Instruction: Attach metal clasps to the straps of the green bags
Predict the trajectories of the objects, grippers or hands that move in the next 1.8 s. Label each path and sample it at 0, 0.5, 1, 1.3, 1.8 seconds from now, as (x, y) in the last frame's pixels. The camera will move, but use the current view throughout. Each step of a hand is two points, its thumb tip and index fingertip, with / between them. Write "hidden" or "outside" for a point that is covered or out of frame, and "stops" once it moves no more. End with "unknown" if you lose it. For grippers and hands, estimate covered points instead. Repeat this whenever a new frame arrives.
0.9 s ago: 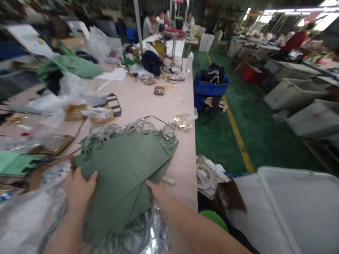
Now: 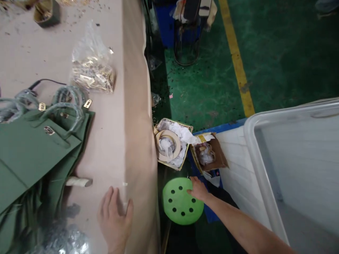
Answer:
green round stool with holes: (183, 200) (184, 202) (187, 226) (202, 223) (214, 213)
left hand: (131, 200)/(115, 191) (134, 200)/(120, 190) (132, 209)/(118, 199) stops
right hand: (189, 192)/(190, 179) (188, 192)/(189, 183) (191, 210)/(194, 212) (208, 208)/(209, 209) (222, 197)/(222, 200)

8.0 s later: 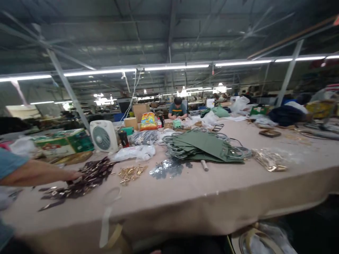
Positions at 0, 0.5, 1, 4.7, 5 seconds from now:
long tan tape backing strip: (113, 237) (107, 239) (102, 240) (213, 188) (228, 150)

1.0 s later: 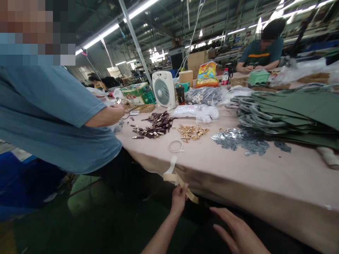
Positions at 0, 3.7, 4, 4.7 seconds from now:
right hand: (213, 220)/(205, 206) outside outside unknown

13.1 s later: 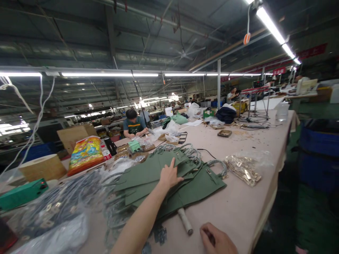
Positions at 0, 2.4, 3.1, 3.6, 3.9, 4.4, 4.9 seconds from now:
stack of green bag panels with handles: (164, 180) (171, 177) (171, 180) (168, 176) (169, 175) (164, 176) (162, 176)
left hand: (181, 178)/(177, 168) (157, 156)/(161, 153) (169, 172)/(172, 167) (154, 156)/(161, 144) (154, 158)/(167, 149) (163, 162)/(163, 156) (153, 151)/(156, 147)

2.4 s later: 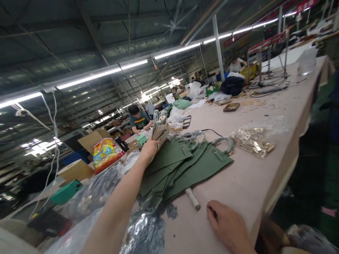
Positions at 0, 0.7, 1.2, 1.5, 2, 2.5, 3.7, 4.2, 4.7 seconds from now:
stack of green bag panels with handles: (172, 162) (172, 165) (168, 162) (168, 161) (164, 163) (164, 163) (166, 161) (170, 160) (171, 160)
left hand: (154, 146)/(159, 141) (168, 158)/(172, 153) (151, 146)/(157, 134) (152, 148)/(162, 137) (162, 150)/(161, 144) (151, 142)/(154, 137) (148, 147)/(157, 136) (149, 148)/(158, 137) (161, 143)/(161, 137)
right hand: (212, 209)/(209, 213) (211, 210)/(209, 214) (193, 194)/(192, 194) (170, 166)/(173, 164) (155, 162)/(155, 152) (156, 164)/(160, 157) (155, 161)/(157, 152) (164, 162)/(170, 153) unknown

